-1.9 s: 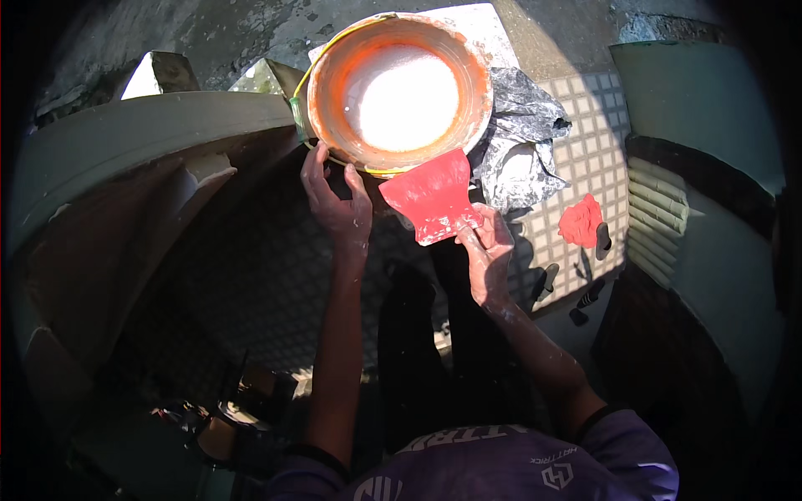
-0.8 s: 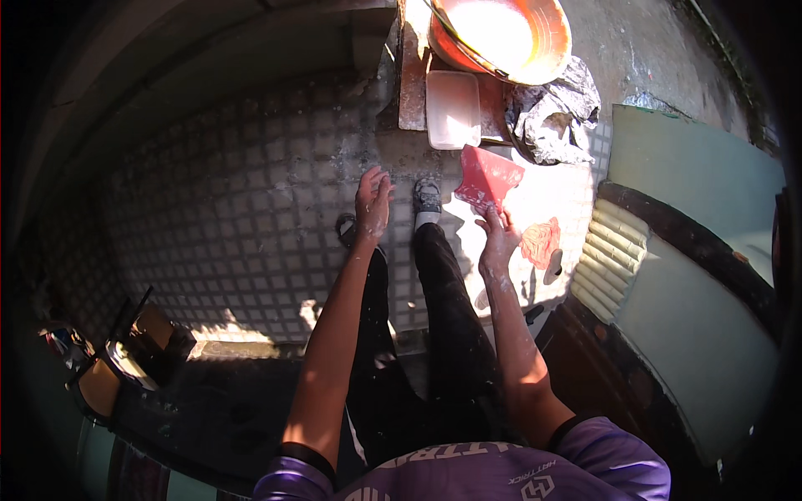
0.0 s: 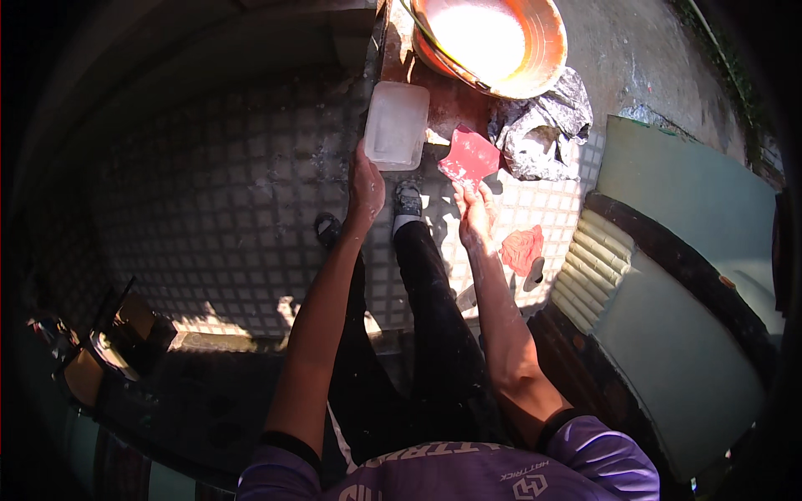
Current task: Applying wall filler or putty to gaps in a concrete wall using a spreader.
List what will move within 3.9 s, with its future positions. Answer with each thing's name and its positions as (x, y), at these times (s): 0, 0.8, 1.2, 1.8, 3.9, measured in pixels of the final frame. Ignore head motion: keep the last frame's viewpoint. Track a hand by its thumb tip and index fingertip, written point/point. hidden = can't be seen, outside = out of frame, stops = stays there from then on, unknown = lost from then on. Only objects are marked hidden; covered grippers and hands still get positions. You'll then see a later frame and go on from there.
red plastic spreader: (470, 157) (451, 112) stops
translucent rectangular plastic container: (396, 125) (420, 161) (442, 173) (411, 180) (446, 206)
left hand: (367, 160)/(362, 139) (354, 170)/(371, 156) (369, 142)/(421, 149) (355, 152)/(400, 149) (372, 179)/(432, 165)
right hand: (467, 186)/(472, 179) (444, 184)/(443, 170) (461, 200)/(464, 184) (575, 120)/(562, 121) (582, 168)/(575, 147)

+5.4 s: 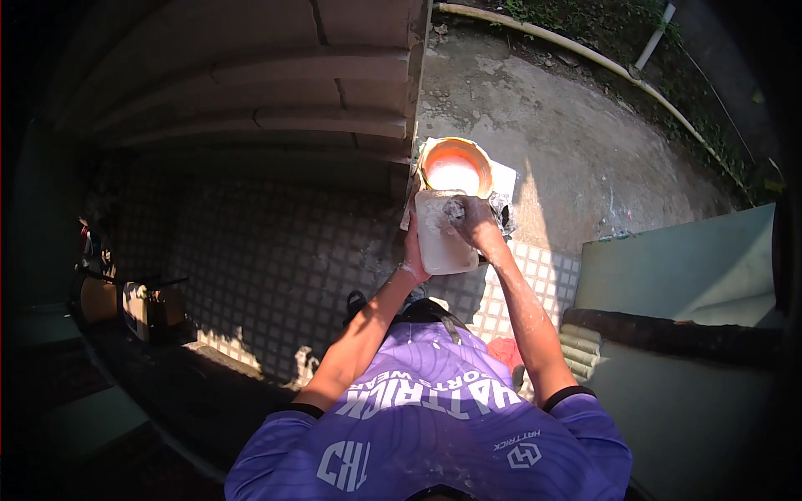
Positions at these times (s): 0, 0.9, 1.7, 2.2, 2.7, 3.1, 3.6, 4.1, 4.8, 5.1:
translucent rectangular plastic container: (445, 233) (438, 222) (407, 206) (404, 212) (398, 211) (395, 209) (391, 206) (388, 207) (409, 208) (398, 221)
left hand: (410, 212)/(444, 209) (401, 198)/(436, 197) (379, 176)/(422, 187) (374, 180)/(415, 192) (370, 179)/(409, 191) unknown
right hand: (448, 218)/(451, 203) (435, 211)/(427, 198) (413, 225)/(405, 206) (396, 202)/(392, 185) (392, 201)/(394, 183) (394, 197)/(391, 177) (389, 201)/(386, 184) (388, 202)/(385, 185) (486, 228)/(487, 222) (479, 248)/(482, 239)

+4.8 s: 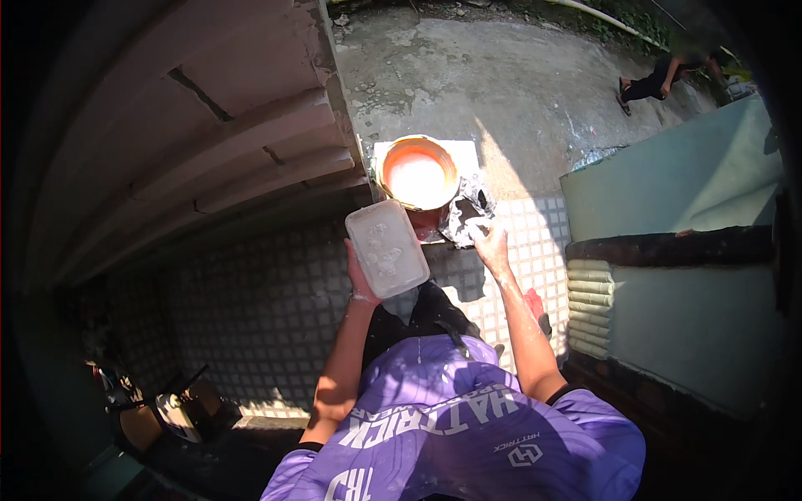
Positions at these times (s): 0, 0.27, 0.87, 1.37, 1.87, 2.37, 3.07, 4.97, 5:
translucent rectangular plastic container: (387, 248) (380, 258) (382, 272) (382, 267) (412, 245) (413, 245) (398, 251) stops
left hand: (343, 240)/(376, 227) (338, 256)/(368, 241) (342, 273)/(375, 253) (346, 266)/(380, 245) (370, 238)/(406, 222) (363, 234)/(408, 216) (348, 239)/(389, 217) (339, 247)/(382, 221) (340, 246)/(384, 220)
right hand: (468, 231)/(467, 224) (465, 237)/(465, 226) (434, 252)/(437, 251) (471, 227)/(471, 226) (487, 219)/(482, 210) (418, 209)/(420, 201) (393, 242)/(380, 235) (388, 255)/(377, 233) (389, 256)/(377, 234)

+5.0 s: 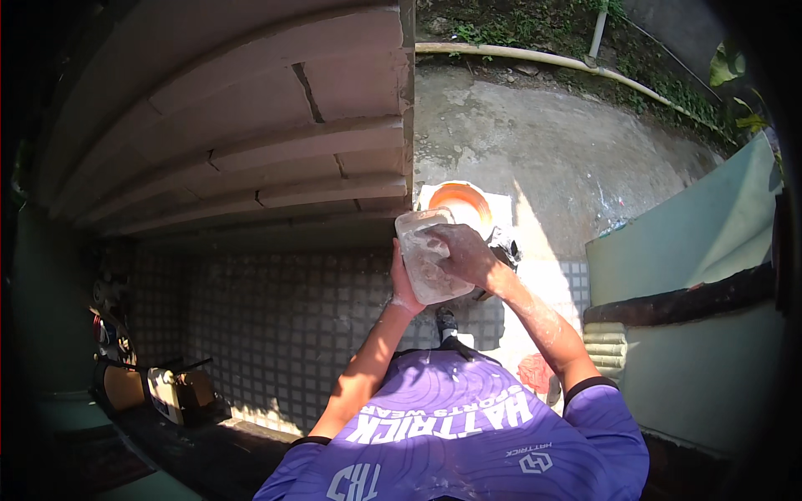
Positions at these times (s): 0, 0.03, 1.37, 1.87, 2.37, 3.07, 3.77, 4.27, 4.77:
translucent rectangular plastic container: (434, 256) (435, 257) (420, 296) (409, 314) (418, 300) (449, 259) (440, 250) (434, 250) (430, 252)
left hand: (391, 240)/(430, 229) (392, 240)/(431, 229) (386, 290)/(403, 283) (382, 312)/(397, 304) (388, 292)/(406, 284) (416, 249)/(442, 241) (402, 239)/(436, 230) (396, 240)/(430, 226) (395, 243)/(430, 228)
right hand: (433, 249)/(427, 229) (433, 251)/(427, 230) (491, 279)/(494, 272) (469, 292)/(475, 293) (504, 277)/(504, 272) (489, 248)/(486, 238) (429, 222)/(428, 215) (443, 239)/(428, 231) (459, 260)/(438, 251)

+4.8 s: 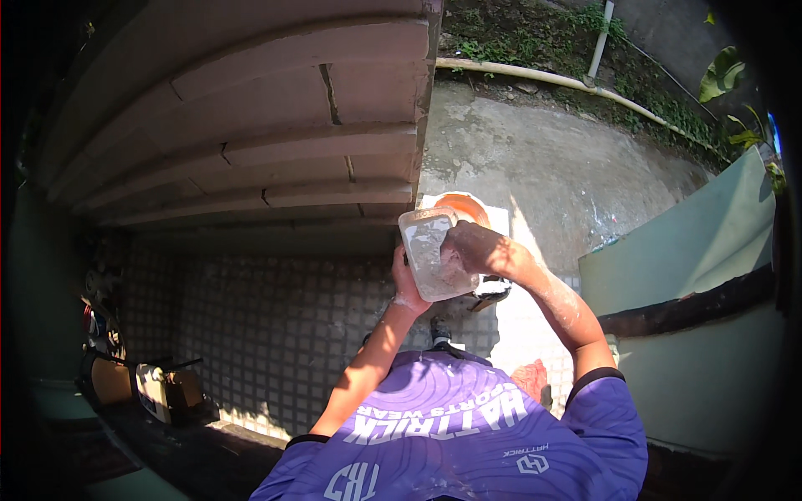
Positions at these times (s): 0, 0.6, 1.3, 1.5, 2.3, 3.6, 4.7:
translucent rectangular plastic container: (437, 253) (440, 257) (438, 258) (442, 260) (415, 281) (420, 276) (446, 263)
left hand: (404, 242)/(438, 230) (406, 245)/(439, 234) (401, 247)/(430, 236) (404, 247)/(436, 237) (382, 267)/(406, 261) (393, 267)/(418, 259) (412, 253)/(443, 244)
right hand: (464, 261)/(445, 252) (444, 270)/(425, 257) (447, 242)/(426, 236) (450, 248)/(429, 235) (494, 291)/(495, 286) (492, 283)/(492, 282) (456, 232)/(457, 227)

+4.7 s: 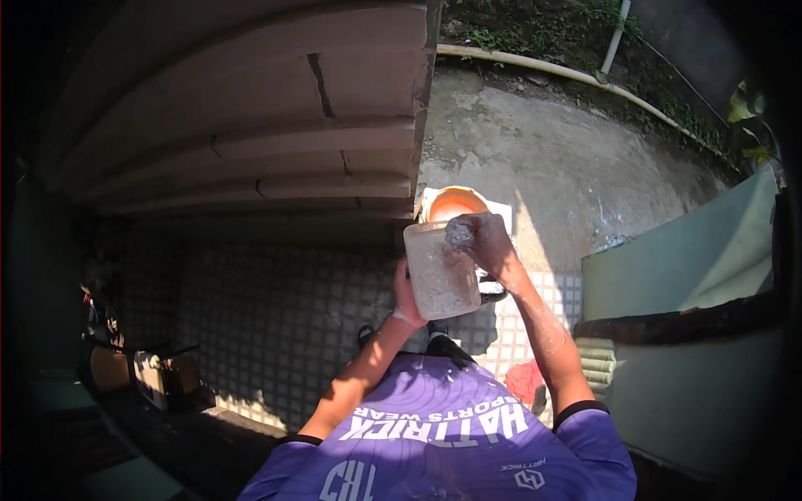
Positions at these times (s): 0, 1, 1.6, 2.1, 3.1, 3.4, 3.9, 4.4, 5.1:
translucent rectangular plastic container: (442, 269) (428, 264) (426, 263) (426, 266) (428, 273) (427, 279) (414, 297) (405, 305) (412, 306)
left hand: (406, 257)/(440, 249) (391, 251)/(425, 239) (387, 251)/(421, 238) (388, 254)/(423, 242) (389, 259)/(428, 248) (391, 270)/(424, 260) (380, 290)/(402, 282) stops
right hand: (453, 239)/(455, 234) (427, 272)/(410, 264) (451, 285)/(439, 277) (434, 297)/(417, 286) (448, 260)/(429, 248) (485, 258)/(479, 250) (491, 291)/(491, 283) (477, 283)/(479, 284) (472, 294)/(475, 296)

